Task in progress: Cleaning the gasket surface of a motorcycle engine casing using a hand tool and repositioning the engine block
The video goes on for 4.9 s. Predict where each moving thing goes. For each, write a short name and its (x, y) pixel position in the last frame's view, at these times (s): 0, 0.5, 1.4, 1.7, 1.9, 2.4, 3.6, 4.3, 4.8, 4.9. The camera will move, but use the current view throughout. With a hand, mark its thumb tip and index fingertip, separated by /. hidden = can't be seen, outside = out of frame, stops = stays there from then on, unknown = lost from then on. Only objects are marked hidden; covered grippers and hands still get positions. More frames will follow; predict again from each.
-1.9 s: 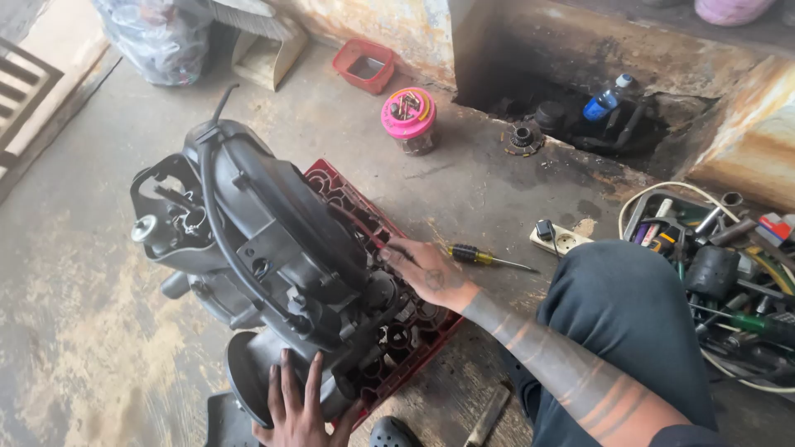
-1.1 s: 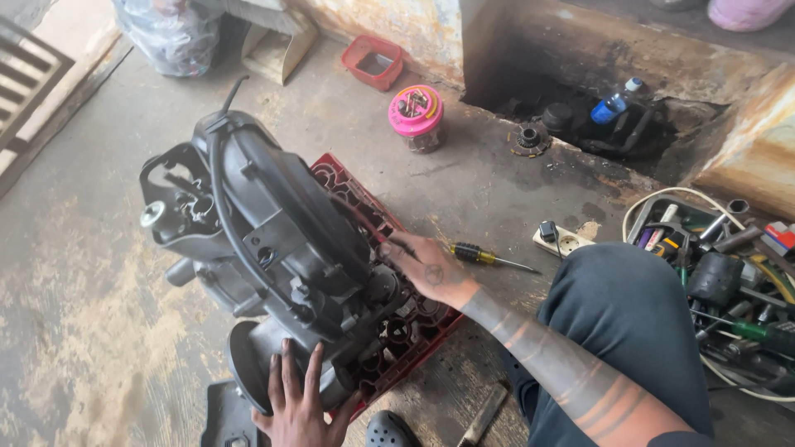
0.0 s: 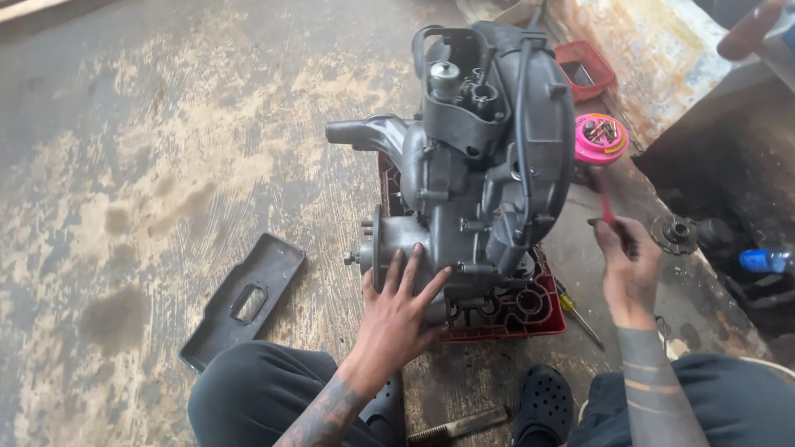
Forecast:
small red-handled brush: (605, 205) (593, 220) (590, 225) (585, 240) (584, 241) (566, 253) (557, 260) (582, 257) (623, 232) (640, 226)
left hand: (441, 331)/(447, 267) (445, 329)/(449, 270) (448, 326)/(451, 267) (449, 328)/(453, 267) (450, 327)/(453, 265) (442, 323)/(452, 265) (445, 321)/(454, 256) (444, 329)/(448, 265) (416, 382)/(412, 323) (402, 371)/(404, 317)
right hand: (599, 227)/(595, 222) (601, 233)/(587, 241) (601, 236)/(597, 238) (598, 251)/(598, 245) (600, 249)/(599, 247) (586, 254)/(602, 261) (584, 259)/(602, 269) (606, 262)/(631, 268) (653, 249)/(662, 279) (668, 245)/(673, 263)

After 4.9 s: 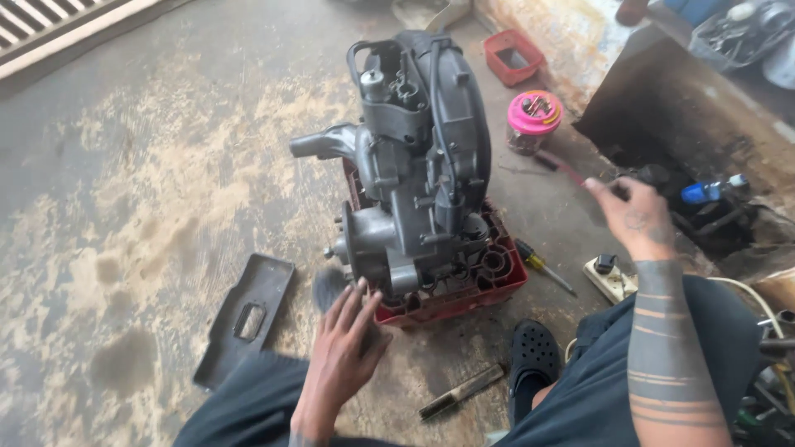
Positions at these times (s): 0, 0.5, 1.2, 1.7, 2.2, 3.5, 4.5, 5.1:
small red-handled brush: (568, 173) (612, 183) (617, 300) (552, 250) (449, 297) (461, 293) (460, 300) (455, 307)
left hand: (387, 341)/(378, 293) (372, 312)/(342, 272) (401, 339)/(379, 292) (403, 327)/(387, 290) (382, 314)/(371, 288) (365, 245)/(358, 219) stops
right hand: (591, 182)/(602, 198) (614, 223)/(613, 218) (602, 331)/(575, 322) (554, 282)/(531, 274) (459, 320)/(462, 305) (466, 311)/(469, 295) (475, 317)/(472, 306) (475, 326)/(473, 321)

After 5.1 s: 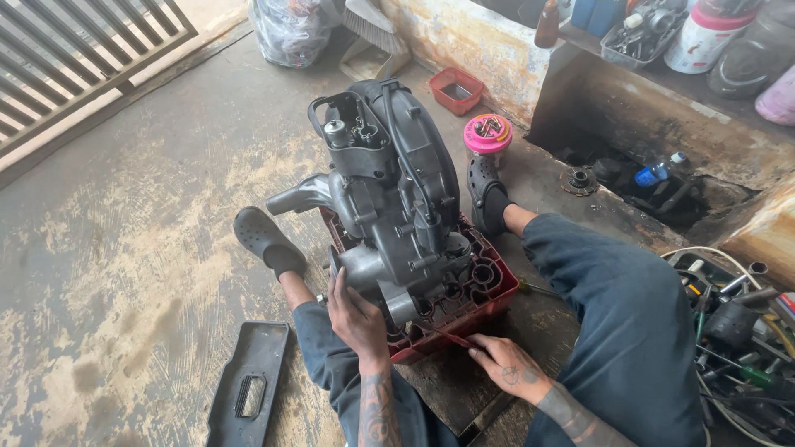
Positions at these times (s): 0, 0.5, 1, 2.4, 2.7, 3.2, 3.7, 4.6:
small red-handled brush: (450, 337) (450, 339) (452, 333) (467, 314) (478, 296) (441, 309) (433, 307) (422, 304)
left hand: (350, 291)/(341, 270) (349, 293)/(341, 271) (351, 294)/(342, 272) (351, 296)/(344, 274) (351, 304)/(344, 283) (353, 301)/(345, 279) (348, 302)/(341, 278) (348, 301)/(333, 285)
right hand: (473, 351)/(470, 347) (472, 353)/(468, 347) (475, 347)/(471, 341) (485, 334)/(474, 331) (488, 320)/(481, 314) (458, 332)/(454, 322) (454, 324)/(452, 312) (445, 311)/(440, 307)

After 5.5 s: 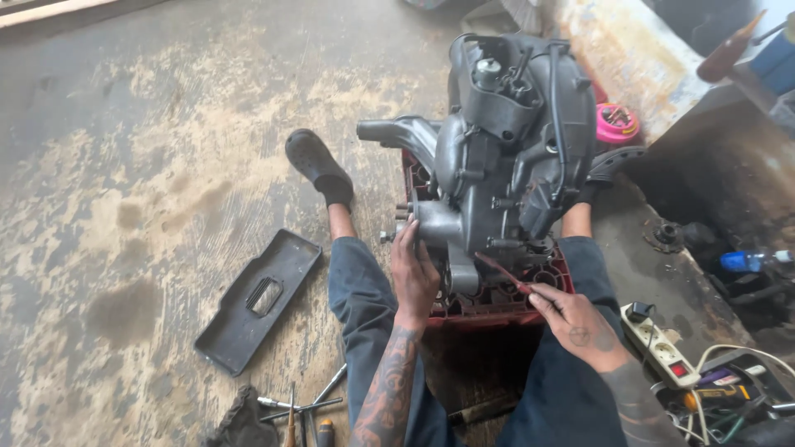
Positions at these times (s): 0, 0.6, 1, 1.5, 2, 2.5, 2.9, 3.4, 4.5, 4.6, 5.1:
small red-handled brush: (511, 277) (512, 268) (497, 263) (495, 273) (533, 283) (544, 276) (540, 292) (536, 288) (527, 303) (532, 303) (525, 309)
right hand: (535, 300)/(527, 288) (525, 299)/(526, 283) (500, 293)/(492, 305) (500, 302)/(494, 296) (535, 303)/(536, 299) (549, 305)/(553, 295) (543, 325)/(539, 321) (538, 316)/(541, 311) (538, 325)/(530, 328) (543, 325)/(532, 325) (535, 331)/(522, 334)

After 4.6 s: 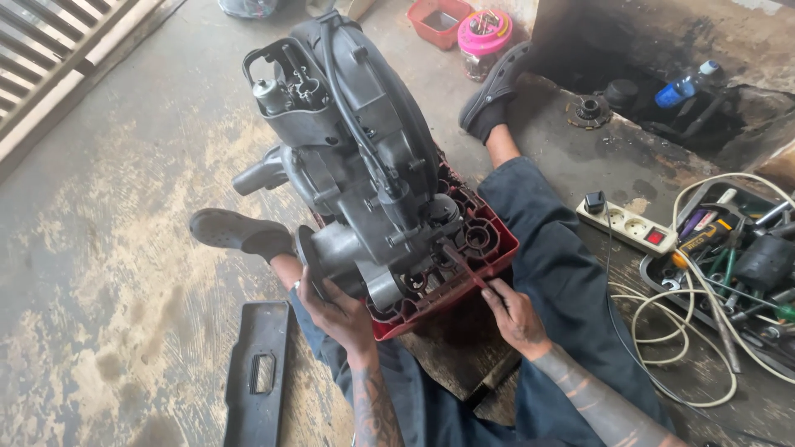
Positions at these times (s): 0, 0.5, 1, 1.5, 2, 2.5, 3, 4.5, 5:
small red-handled brush: (470, 272) (468, 279) (455, 293) (443, 301) (447, 299) (456, 278) (455, 264) (465, 279) (466, 273)
right hand: (486, 289)/(481, 290) (483, 298)/(477, 303) (468, 314)/(468, 307) (450, 312)/(445, 316) (456, 310)/(448, 306) (472, 298)/(468, 295) (465, 288)/(454, 297) (479, 298)/(486, 287) (479, 296)/(488, 285)

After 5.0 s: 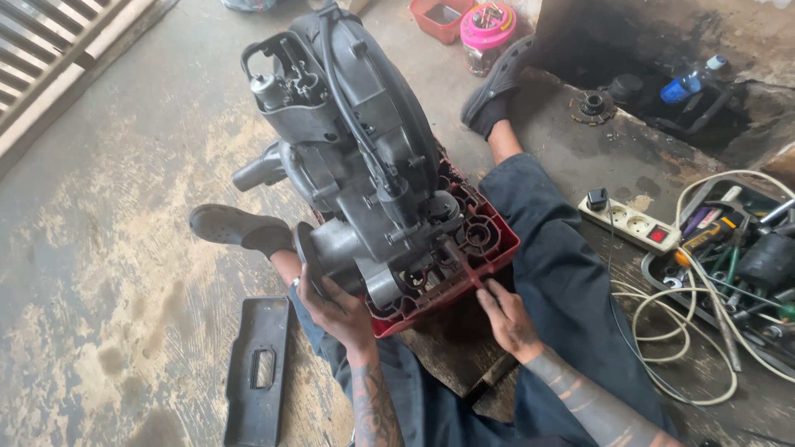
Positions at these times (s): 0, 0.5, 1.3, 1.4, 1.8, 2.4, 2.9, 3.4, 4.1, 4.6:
small red-handled brush: (467, 268) (463, 277) (446, 254) (442, 250) (441, 253) (435, 257) (441, 251) (442, 255) (417, 266) (426, 277)
right hand: (480, 291)/(489, 281) (478, 294)/(480, 284) (462, 288)/(451, 283) (453, 281)/(444, 287) (452, 284)/(447, 295) (429, 293)/(426, 303) (444, 286)/(442, 295) (451, 288)/(445, 293) (429, 295)/(426, 297) (434, 300)/(439, 305)

